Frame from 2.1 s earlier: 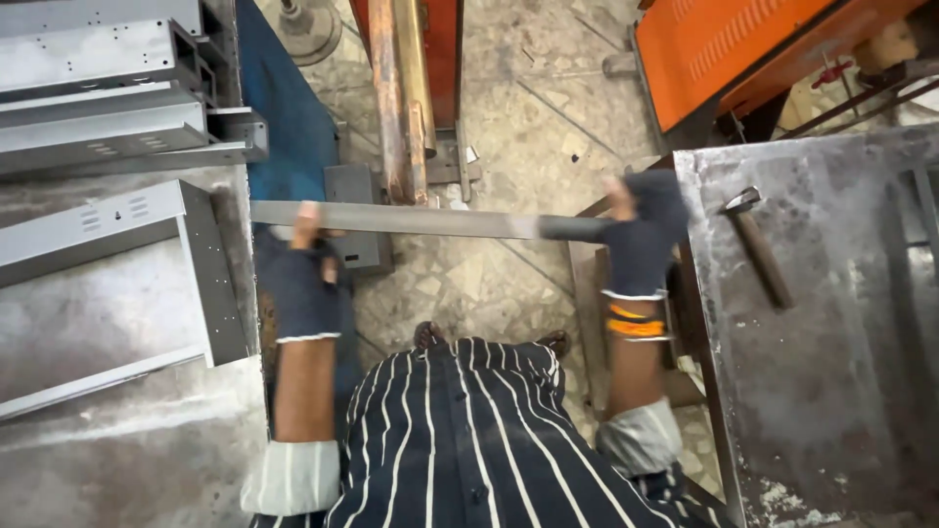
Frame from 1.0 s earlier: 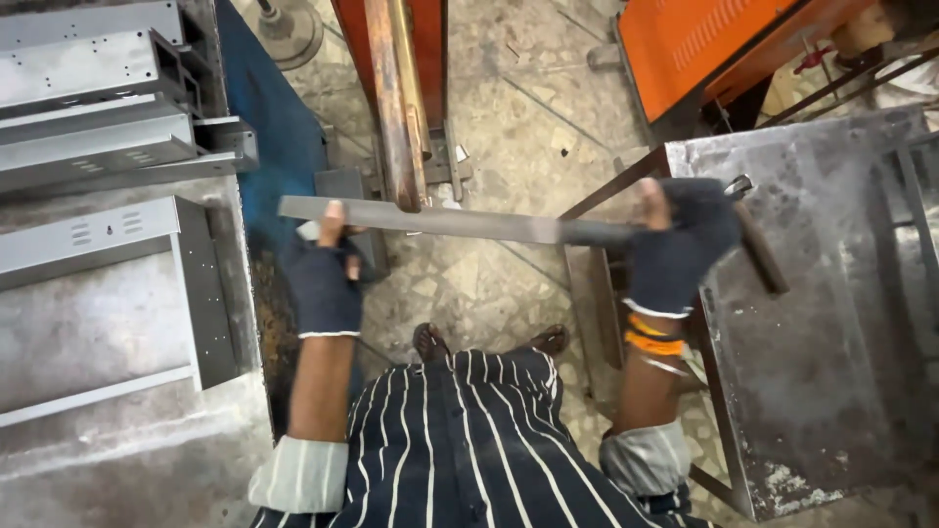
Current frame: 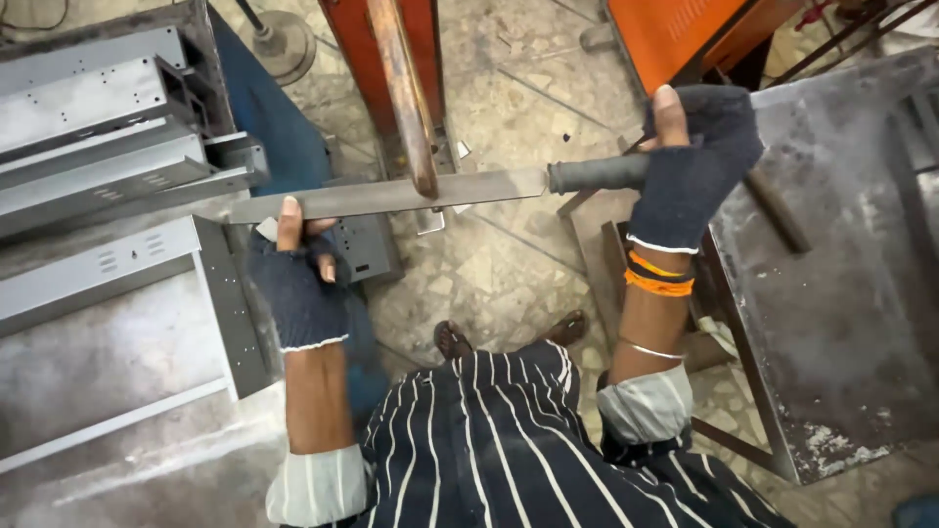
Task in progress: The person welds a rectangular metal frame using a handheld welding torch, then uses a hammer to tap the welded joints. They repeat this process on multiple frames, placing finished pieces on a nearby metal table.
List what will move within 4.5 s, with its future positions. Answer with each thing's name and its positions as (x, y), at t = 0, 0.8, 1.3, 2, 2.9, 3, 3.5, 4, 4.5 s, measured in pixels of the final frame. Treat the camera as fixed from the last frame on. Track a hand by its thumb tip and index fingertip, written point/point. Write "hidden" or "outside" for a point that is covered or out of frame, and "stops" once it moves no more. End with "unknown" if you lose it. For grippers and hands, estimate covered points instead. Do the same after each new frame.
flat metal file with dark handle: (469, 188) (394, 202) (530, 284) (711, 234) (701, 187) (702, 189) (723, 217) stops
small gray metal strip: (267, 230) (207, 237) (454, 251) (567, 245) (687, 194) (699, 191) (706, 188) (714, 186) (678, 201)
left hand: (275, 206)/(290, 223) (221, 210)/(233, 217) (477, 244)/(475, 259) (591, 250)/(590, 251) (670, 186)/(700, 200) (690, 182)/(712, 196) (780, 210)/(747, 199) (742, 189)/(743, 185) (655, 163)/(712, 172)
right hand: (653, 93)/(670, 103) (573, 116)/(580, 124) (573, 346)/(588, 313) (711, 291)/(732, 289) (704, 228)/(717, 228) (710, 227)/(723, 226) (769, 135)/(778, 115) (814, 121)/(800, 113) (771, 144)/(789, 117)

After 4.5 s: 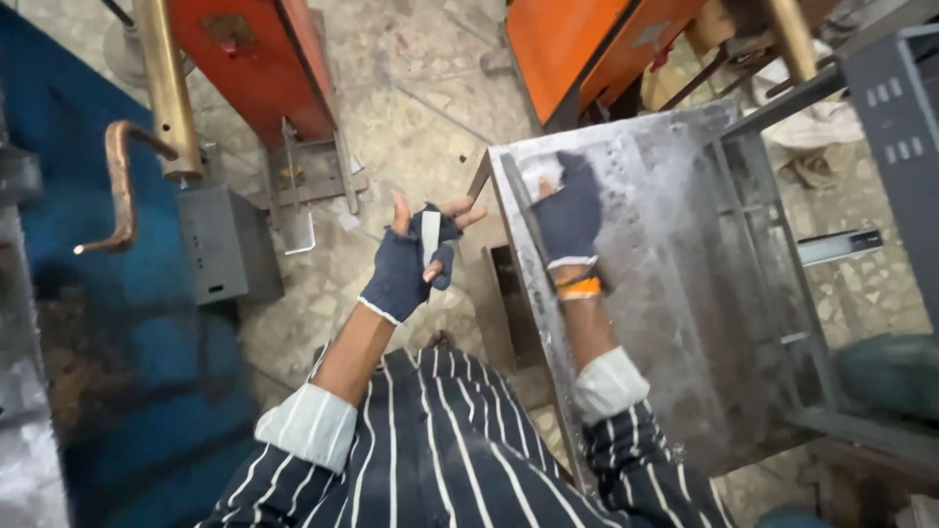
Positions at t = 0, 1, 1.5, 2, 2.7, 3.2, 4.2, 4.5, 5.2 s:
gray rectangular metal frame: outside outside outside outside outside outside outside outside (147, 348)
small gray metal strip: (430, 235) (447, 166) (441, 171) (294, 251) (126, 141) (175, 192) (240, 259) hidden hidden
left hand: (395, 193)/(472, 207) (395, 241)/(438, 254) (305, 246)/(375, 248) (210, 301)/(212, 310) (35, 167)/(41, 164) (39, 158)/(59, 162) outside outside (271, 323)/(265, 302)
right hand: (543, 182)/(559, 157) (449, 178)/(454, 176) (436, 175)/(440, 174) (295, 267)/(294, 248) (94, 148)/(131, 127) (187, 168)/(212, 145) (232, 273)/(241, 259) (265, 286)/(275, 288) (320, 279)/(299, 282)

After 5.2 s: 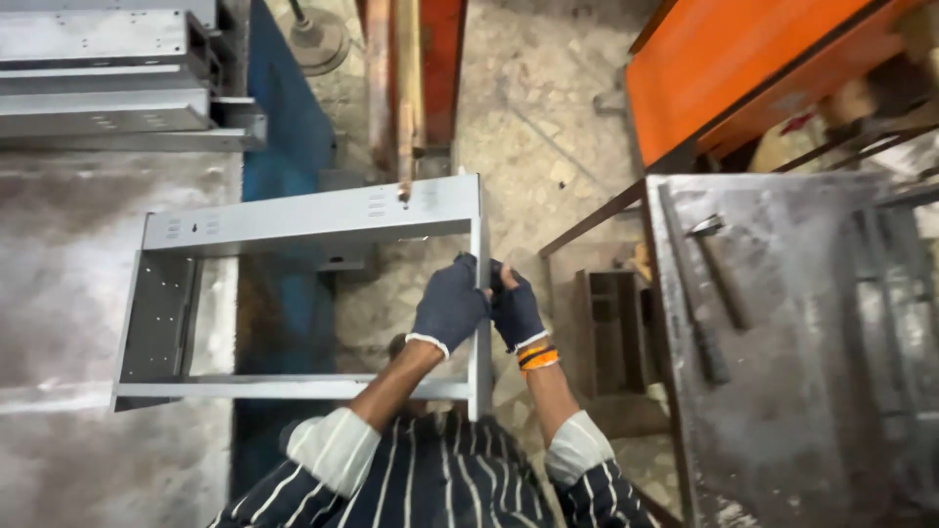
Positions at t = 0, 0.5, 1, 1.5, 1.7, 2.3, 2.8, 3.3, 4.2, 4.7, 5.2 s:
gray rectangular metal frame: (305, 301) (499, 298) (536, 313) (484, 285) (488, 283) (461, 272) (470, 278) (490, 280) (484, 276) (480, 265) (471, 265)
small gray metal strip: hidden hidden (588, 250) (524, 220) (523, 214) (476, 254) (492, 266) hidden hidden (483, 268) (472, 306)
left hand: (488, 292)/(481, 273) (542, 290)/(530, 274) (552, 329)/(536, 310) (495, 305)/(477, 280) (490, 297)/(469, 258) (474, 297)/(472, 259) (474, 293)/(488, 313) (472, 300)/(478, 295) (471, 298)/(479, 281) (472, 284)/(481, 298) (459, 309)/(467, 317)
right hand: (505, 265)/(482, 264) (573, 262)/(551, 247) (564, 272)/(543, 256) (499, 243)/(480, 231) (495, 232)/(479, 224) (471, 264)/(469, 239) (500, 252)/(495, 245) (533, 263)/(556, 241) (554, 265)/(559, 258) (508, 242)/(505, 242) (455, 284)/(501, 199)

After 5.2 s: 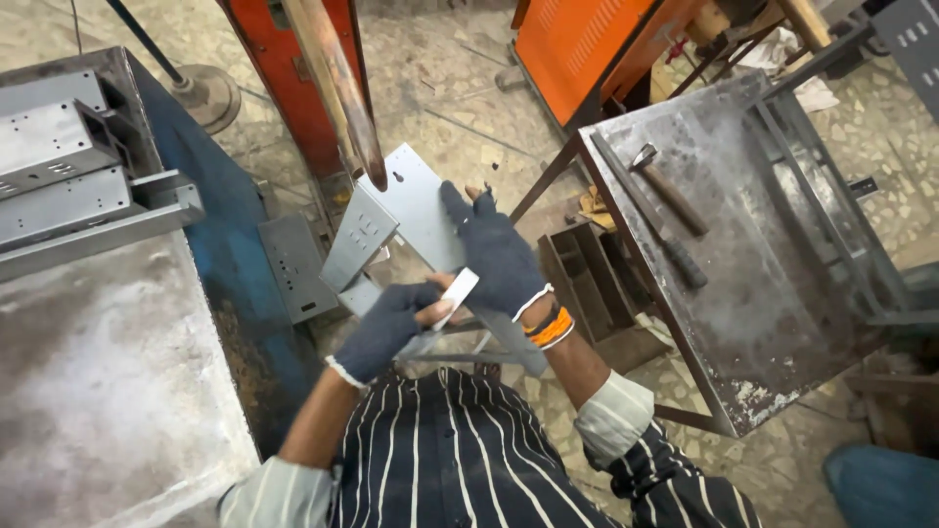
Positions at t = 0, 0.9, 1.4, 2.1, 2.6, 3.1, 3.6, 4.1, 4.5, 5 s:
gray rectangular metal frame: (434, 264) (436, 259) (431, 264) (441, 269) (451, 269) (451, 277) (465, 272) (455, 274) (453, 278) (465, 278)
small gray metal strip: (458, 293) (344, 189) (349, 181) (340, 200) (336, 208) (343, 211) (343, 213) (335, 214) (335, 227) (341, 225)
left hand: (447, 299)/(455, 306) (349, 196)/(352, 177) (349, 182)/(350, 174) (373, 201)/(348, 186) (374, 204)/(332, 180) (379, 209)/(336, 181) (361, 202)/(353, 179) (356, 207)/(356, 186) (356, 214)/(357, 196) (359, 215)/(359, 198)
right hand: (434, 279)/(451, 184) (427, 278)/(441, 179) (426, 283)/(436, 183) (434, 282)/(436, 178) (436, 282)/(437, 177) (443, 287)/(436, 186) (450, 283)/(438, 195) (436, 290)/(423, 201) (431, 298)/(422, 211) (438, 301)/(424, 214)

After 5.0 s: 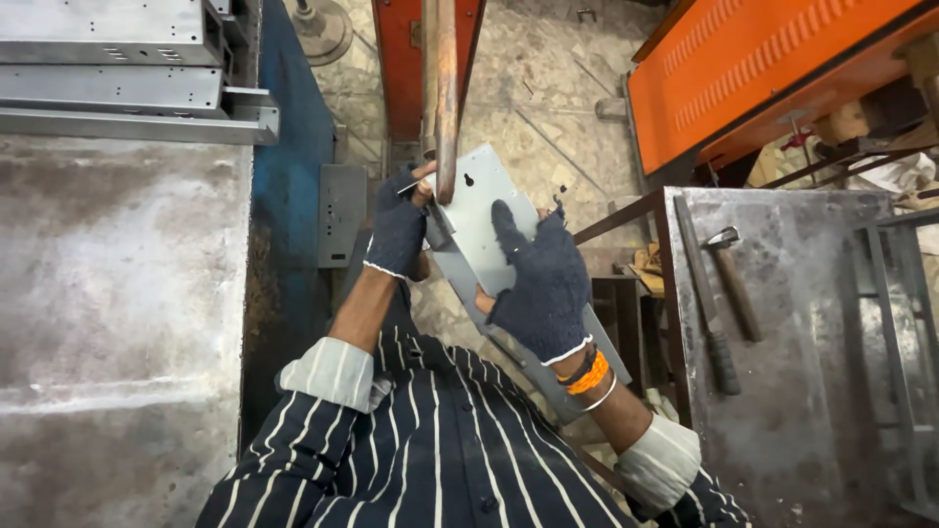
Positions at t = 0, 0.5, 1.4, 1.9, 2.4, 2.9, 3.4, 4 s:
gray rectangular metal frame: (511, 279) (512, 285) (513, 284) (512, 280) (508, 281) (503, 266) (503, 263) (522, 252)
left hand: (431, 183)/(436, 166) (429, 204)/(433, 172) (458, 217)/(432, 168) (463, 225)/(439, 179) (462, 225)/(436, 179) (462, 205)/(429, 161) (459, 195)/(426, 157) (470, 221)/(436, 155)
right hand: (479, 292)/(498, 204) (477, 293)/(502, 208) (487, 301)/(507, 209) (480, 291)/(503, 202) (480, 290)/(503, 204) (471, 275)/(493, 188) (469, 265)/(491, 183) (503, 266)/(512, 181)

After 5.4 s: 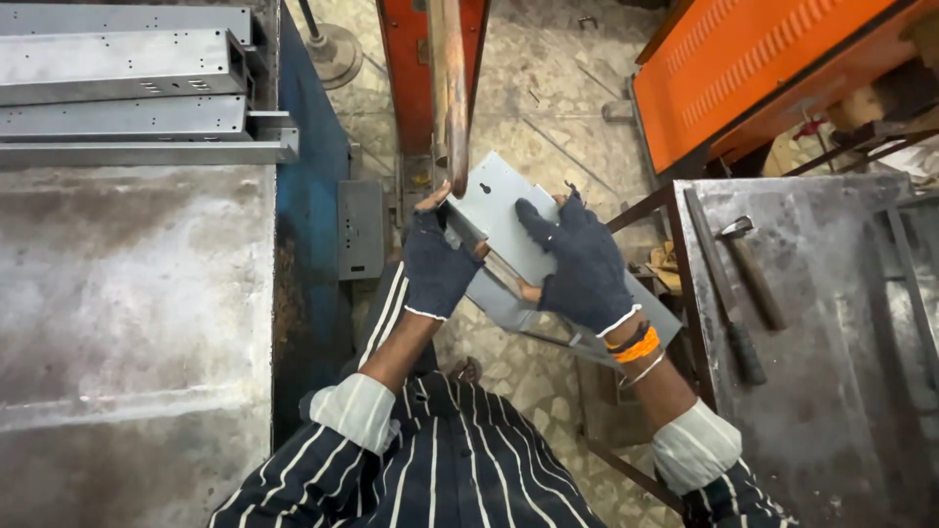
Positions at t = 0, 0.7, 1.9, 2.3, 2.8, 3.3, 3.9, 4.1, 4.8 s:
gray rectangular metal frame: (540, 274) (513, 301) (548, 345) (540, 343) (431, 310) (468, 317) (471, 361) (463, 388) (428, 323)
small gray metal strip: hidden hidden (450, 243) (475, 240) (564, 267) (474, 265) (368, 262) (426, 288) (399, 219)
left hand: (489, 239)/(447, 190) (482, 252)/(468, 190) (432, 254)/(436, 264) (465, 262)/(465, 265) (538, 302)/(540, 286) (497, 315)/(508, 291) (348, 280)/(353, 288) (411, 305)/(417, 327) (382, 235)/(393, 261)
right hand: (523, 286)/(520, 207) (488, 286)/(552, 204) (629, 422)/(728, 333) (711, 411)/(761, 302) (512, 341)/(520, 309) (526, 353)/(544, 333) (571, 371)/(577, 348) (550, 383)/(549, 345) (482, 289)/(504, 219)

